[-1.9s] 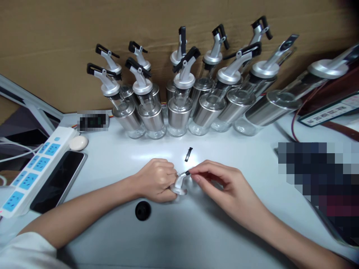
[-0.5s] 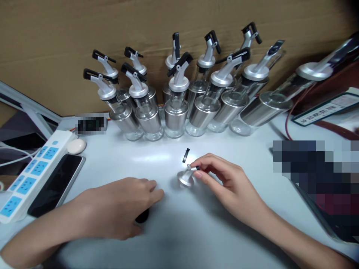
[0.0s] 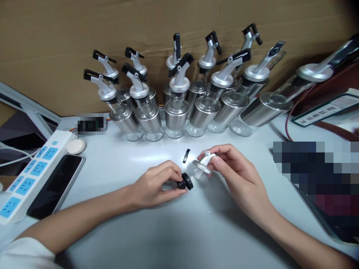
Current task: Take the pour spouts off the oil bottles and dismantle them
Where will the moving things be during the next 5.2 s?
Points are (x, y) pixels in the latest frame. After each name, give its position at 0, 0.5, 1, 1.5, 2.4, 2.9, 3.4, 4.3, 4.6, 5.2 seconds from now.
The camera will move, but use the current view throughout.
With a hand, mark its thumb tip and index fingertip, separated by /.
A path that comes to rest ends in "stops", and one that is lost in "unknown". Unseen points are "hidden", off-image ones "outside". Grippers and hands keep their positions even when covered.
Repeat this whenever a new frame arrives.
silver pour spout: (203, 164) (200, 185) (197, 182) (202, 162) (192, 170) (183, 169) (185, 173) (185, 171) (186, 170) (187, 173)
black ribbed rubber stopper: (186, 182) (181, 177) (187, 174) (187, 177) (183, 177) (183, 184) (185, 185) (186, 183) (186, 182) (188, 185)
left hand: (186, 189)/(183, 185) (186, 187)/(173, 182) (182, 183)/(186, 178) (178, 179)/(177, 181) (177, 181)/(178, 173) (178, 189)/(188, 178) (187, 197)/(190, 177) (187, 195)/(192, 172) (188, 195)/(191, 172) (187, 193)/(190, 175)
right hand: (212, 156)/(207, 156) (203, 170)/(195, 173) (201, 169)/(197, 171) (211, 157)/(211, 157) (202, 168)/(203, 166) (197, 184)/(195, 169) (189, 196)/(181, 177) (193, 192)/(186, 175) (194, 192)/(186, 177) (195, 192)/(191, 182)

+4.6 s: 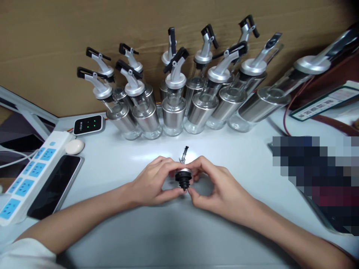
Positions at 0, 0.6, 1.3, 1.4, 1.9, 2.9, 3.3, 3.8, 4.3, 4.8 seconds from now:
silver pour spout: (183, 167) (185, 170) (183, 174) (184, 176) (183, 167) (175, 169) (178, 170) (181, 177) stops
black ribbed rubber stopper: (183, 179) (186, 182) (185, 185) (186, 186) (183, 176) (173, 177) (174, 179) stops
black spout lever: (185, 152) (185, 152) (185, 152) (185, 152) (185, 152) (198, 161) (197, 157) (190, 166) stops
left hand: (186, 191)/(188, 169) (185, 190)/(188, 172) (186, 193)/(185, 180) (186, 194)/(186, 181) (180, 181)/(188, 169) (174, 179)/(183, 159) (175, 182)/(177, 146) (174, 187)/(186, 153) (174, 186)/(194, 161) (175, 185)/(188, 153)
right hand: (192, 189)/(184, 174) (193, 189)/(189, 179) (194, 190)/(188, 184) (193, 190)/(190, 187) (190, 179)/(188, 176) (200, 162)/(199, 165) (198, 159)/(199, 161) (186, 174)/(194, 169) (185, 176)/(196, 169) (190, 170)/(195, 167)

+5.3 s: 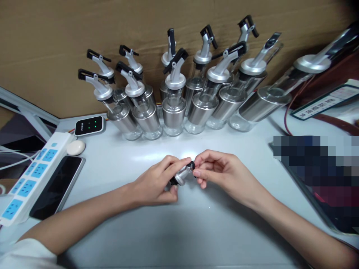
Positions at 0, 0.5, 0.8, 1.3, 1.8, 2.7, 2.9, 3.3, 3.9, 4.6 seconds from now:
silver pour spout: (182, 176) (180, 177) (180, 179) (179, 179) (178, 178) (177, 181) (177, 187) (176, 188) (181, 196) outside
black ribbed rubber stopper: (174, 180) (173, 181) (172, 183) (171, 182) (170, 182) (170, 186) (168, 191) (167, 191) (170, 196) hidden
black spout lever: (192, 165) (191, 166) (191, 169) (189, 170) (188, 167) (188, 175) (188, 182) (186, 180) (195, 198) hidden
left hand: (175, 185)/(195, 160) (176, 188)/(190, 163) (176, 189)/(194, 164) (175, 185)/(191, 166) (175, 184)/(188, 160) (173, 185)/(190, 166) (175, 191)/(192, 173) (174, 192)/(191, 168) (178, 197)/(195, 178) (179, 185)/(192, 181)
right hand: (188, 175)/(196, 168) (190, 175)/(194, 170) (188, 179)/(194, 172) (187, 178)/(187, 173) (187, 176)/(192, 174) (189, 181)/(189, 180) (188, 194)/(188, 188) (184, 188)/(188, 187) (192, 211)/(186, 188) outside

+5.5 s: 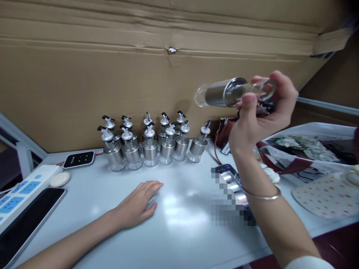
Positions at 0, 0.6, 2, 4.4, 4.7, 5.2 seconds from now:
silver pour spout: (264, 109) (173, 167) (162, 152) (194, 118) stops
black spout lever: hidden hidden (166, 147) (195, 113) stops
glass oil bottle with steel sleeve: (227, 93) (159, 193) (157, 202) (188, 136) stops
left hand: (153, 202)/(163, 187) (155, 211)/(161, 207) (157, 236)/(160, 195) (154, 202)/(162, 184) (154, 201)/(162, 181) (148, 183)/(145, 159)
right hand: (199, 122)/(196, 113) (158, 176)/(156, 164) (166, 154)/(163, 144) unknown

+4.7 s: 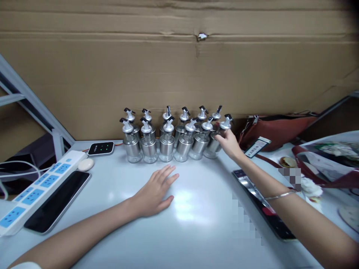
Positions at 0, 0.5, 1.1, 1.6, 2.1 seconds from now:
left hand: (170, 195)/(180, 177) (165, 177)/(164, 153) (158, 148)/(176, 129) (176, 111)/(175, 97) (176, 120)/(173, 110)
right hand: (213, 135)/(213, 125) (212, 136)/(231, 117) (200, 148)/(190, 130) (189, 106)/(183, 93) (172, 121)/(170, 111)

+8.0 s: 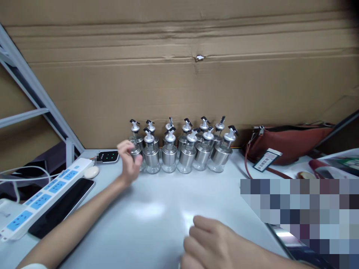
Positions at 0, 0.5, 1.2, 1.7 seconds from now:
silver pour spout: (127, 149) (178, 203) (176, 211) (178, 208)
black spout lever: hidden (184, 204) (198, 188) (192, 187)
left hand: (142, 158)/(135, 150) (189, 230)/(182, 209) (187, 225)/(178, 219) (187, 218)/(178, 215)
right hand: (169, 262)/(191, 249) (170, 203)/(182, 203) (189, 183)/(191, 193) (195, 190)/(187, 181)

